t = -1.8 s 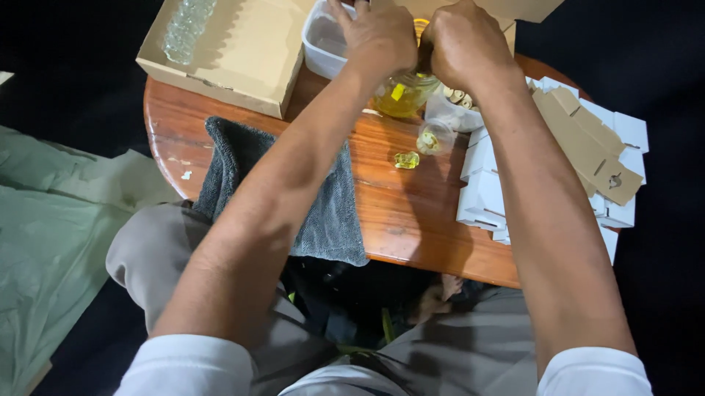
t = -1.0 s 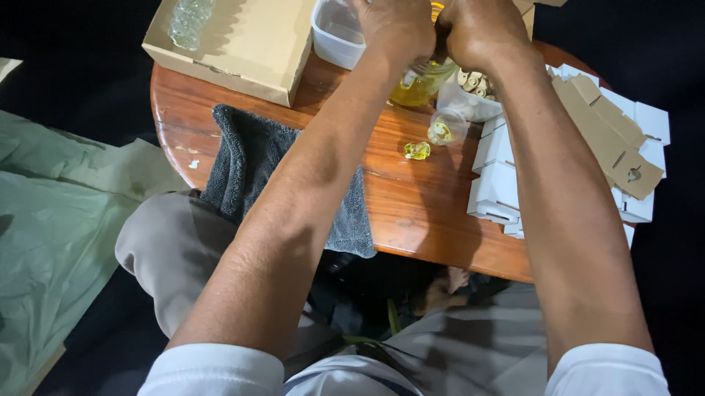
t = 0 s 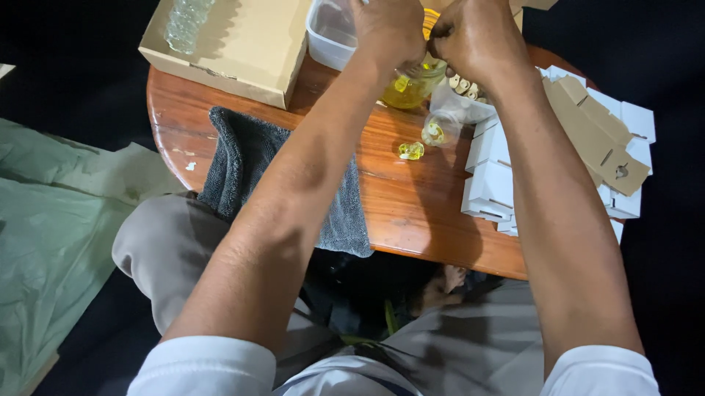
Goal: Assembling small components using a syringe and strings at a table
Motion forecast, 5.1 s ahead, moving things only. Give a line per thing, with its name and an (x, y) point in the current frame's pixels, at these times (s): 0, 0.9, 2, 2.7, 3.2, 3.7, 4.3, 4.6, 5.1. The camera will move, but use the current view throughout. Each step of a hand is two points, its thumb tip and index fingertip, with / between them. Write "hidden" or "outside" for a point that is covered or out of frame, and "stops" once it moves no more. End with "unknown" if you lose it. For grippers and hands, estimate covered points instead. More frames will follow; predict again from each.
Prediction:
clear plastic syringe: hidden (457, 10) (461, 13) (450, 14) (450, 13) (498, 12) (489, 155) (481, 155) (475, 159)
small glass bottle of yellow liquid: (411, 151) (411, 151) (411, 151) (411, 151) (408, 151) (415, 149) (426, 182) (427, 185) (429, 190)
left hand: (395, 65)/(405, 45) (432, 22)/(447, 19) (409, 83)/(407, 73) (393, 145)/(393, 145) (403, 157)/(405, 148) (415, 158)/(410, 153) (425, 192)/(428, 178) (428, 196)/(433, 183) (425, 199)/(436, 185)
right hand: (446, 48)/(457, 51) outside (461, 4)/outside (452, 1)/outside outside outside (505, 142)/(508, 124) (495, 155)/(505, 132) (481, 162)/(504, 133)

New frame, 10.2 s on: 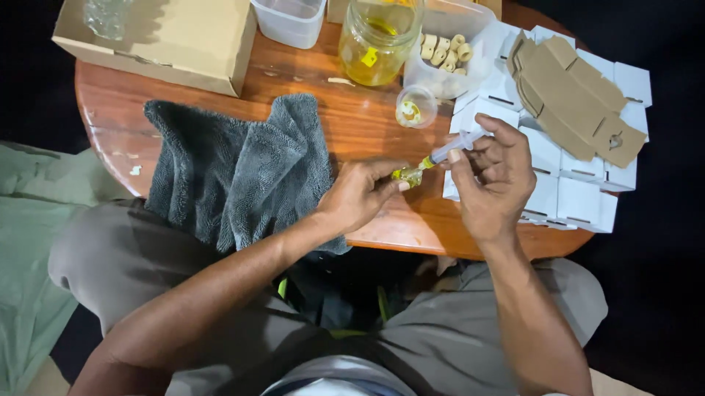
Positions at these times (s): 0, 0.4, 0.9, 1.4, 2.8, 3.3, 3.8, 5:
small glass bottle of yellow liquid: (407, 176) (407, 175) (405, 178) (405, 178) (404, 177) (403, 179) (403, 179) (383, 140)
left hand: (402, 182)/(412, 166) (402, 182)/(413, 165) (403, 183)/(411, 169) (403, 183)/(410, 169) (403, 183)/(410, 169) (400, 181)/(407, 170) (402, 183)/(409, 173) (380, 148)/(387, 128)
right hand: (451, 152)/(481, 118) (458, 156)/(483, 123) (452, 156)/(476, 124) (443, 157)/(476, 117) (444, 155)/(477, 115) (443, 154)/(470, 117) (441, 156)/(465, 119) (465, 147)/(498, 110)

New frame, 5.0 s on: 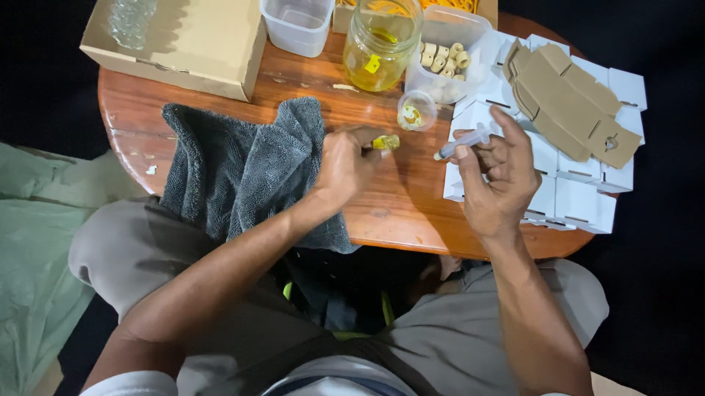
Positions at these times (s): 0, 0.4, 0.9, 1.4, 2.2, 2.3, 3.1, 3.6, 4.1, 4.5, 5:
clear plastic syringe: (463, 143) (463, 145) (415, 176) (398, 174) (381, 169) (380, 168) (356, 130) (323, 111) (306, 33) (300, 31) (295, 30)
left hand: (383, 151)/(389, 131) (377, 148)/(384, 125) (367, 143)/(370, 144) (376, 151)/(385, 146) (388, 181)/(388, 160) (385, 182)/(385, 163) (352, 116)/(356, 95) (330, 76)/(334, 68) outside (319, 1)/outside (300, 23)/outside
right hand: (463, 146)/(493, 111) (464, 150)/(486, 123) (405, 183)/(415, 158) (398, 189)/(407, 153) (384, 198)/(390, 160) (385, 197)/(390, 159) (372, 200)/(367, 201) (362, 195)/(357, 196) stops

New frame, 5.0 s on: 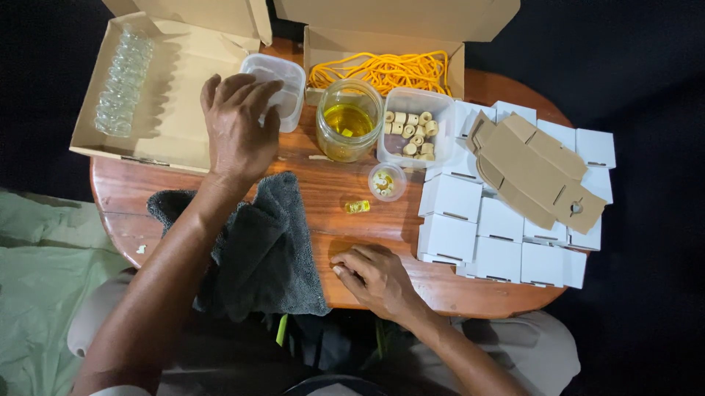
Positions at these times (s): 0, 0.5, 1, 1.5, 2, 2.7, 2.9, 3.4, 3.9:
small glass bottle of yellow liquid: (357, 207) (357, 207) (357, 207) (354, 204) (354, 200) (353, 201) (356, 202) (354, 202) (361, 223)
left hand: (272, 110)/(280, 85) (306, 149)/(299, 119) (351, 210)/(354, 194) (350, 208)/(354, 194) (354, 208)/(352, 194) (351, 208)/(356, 195) (351, 209)/(355, 195) (354, 208)/(353, 196) (365, 230)/(370, 217)
right hand: (337, 266)/(335, 265) (338, 268)/(334, 264) (337, 266)/(334, 265) (335, 267)/(333, 266) (329, 270)/(328, 264) (388, 192)/(397, 196) (388, 183)/(406, 192) (390, 186)/(395, 188) (376, 220)/(373, 221)

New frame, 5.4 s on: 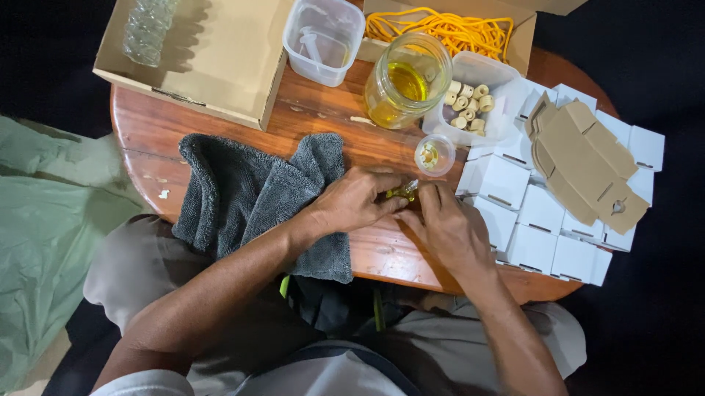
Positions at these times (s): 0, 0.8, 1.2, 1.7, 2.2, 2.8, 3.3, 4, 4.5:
small glass bottle of yellow liquid: (402, 192) (406, 199) (407, 198) (406, 198) (404, 200) (405, 204) (417, 237) (414, 250) (486, 220)
left hand: (404, 201)/(401, 194) (405, 209)/(408, 207) (410, 207)/(424, 193) (411, 207)/(414, 203) (404, 210)/(391, 212) (402, 211)/(419, 162) (377, 235)/(386, 198) (377, 176)/(380, 164) (365, 172)/(366, 165)
right hand: (401, 214)/(423, 188) (408, 215)/(429, 201) (404, 217)/(423, 192) (403, 216)/(425, 198) (404, 216)/(423, 207) (396, 224)/(414, 192) (404, 241)/(425, 223) (410, 248)/(436, 244) (437, 228)/(454, 253)

